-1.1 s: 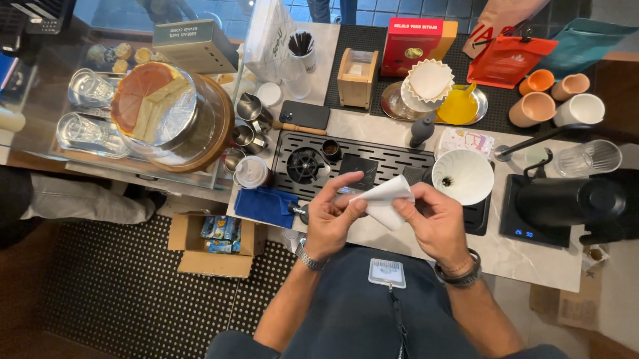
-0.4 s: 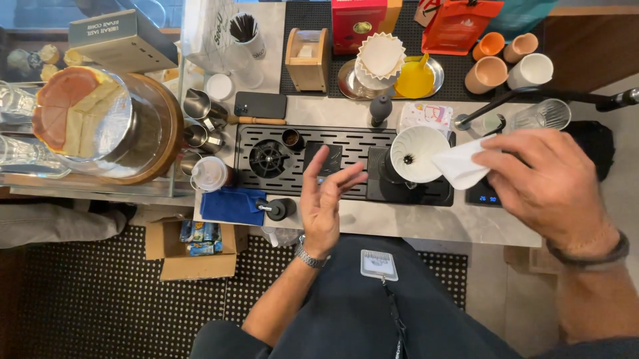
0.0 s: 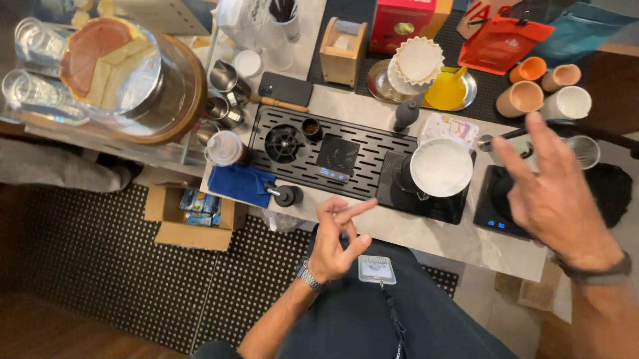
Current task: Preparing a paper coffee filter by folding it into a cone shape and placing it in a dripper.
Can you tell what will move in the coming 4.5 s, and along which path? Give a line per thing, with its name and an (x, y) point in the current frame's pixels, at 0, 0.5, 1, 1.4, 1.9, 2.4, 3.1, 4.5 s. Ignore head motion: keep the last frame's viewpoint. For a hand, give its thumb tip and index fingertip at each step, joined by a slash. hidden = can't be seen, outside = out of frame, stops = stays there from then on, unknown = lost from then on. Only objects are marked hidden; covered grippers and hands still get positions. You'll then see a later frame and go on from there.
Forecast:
plastic cup with lid: (226, 150) (226, 150) (226, 150) (226, 150) (226, 150) (227, 126) (206, 143) hidden
small steel pitcher: (208, 133) (208, 133) (208, 133) (208, 133) (204, 138) (204, 147) (238, 307) outside
left hand: (369, 237)/(352, 210) (266, 180)/(259, 176) (198, 153)/(203, 150) (205, 155)/(215, 159) (203, 156)/(214, 158) (199, 164)/(210, 169) (240, 324)/(252, 320) outside
right hand: (522, 182)/(491, 145) (371, 246)/(352, 238) (288, 198)/(278, 190) (259, 214)/(247, 209) (232, 185)/(217, 148) (232, 146)/(211, 108) (212, 165)/(193, 133) outside

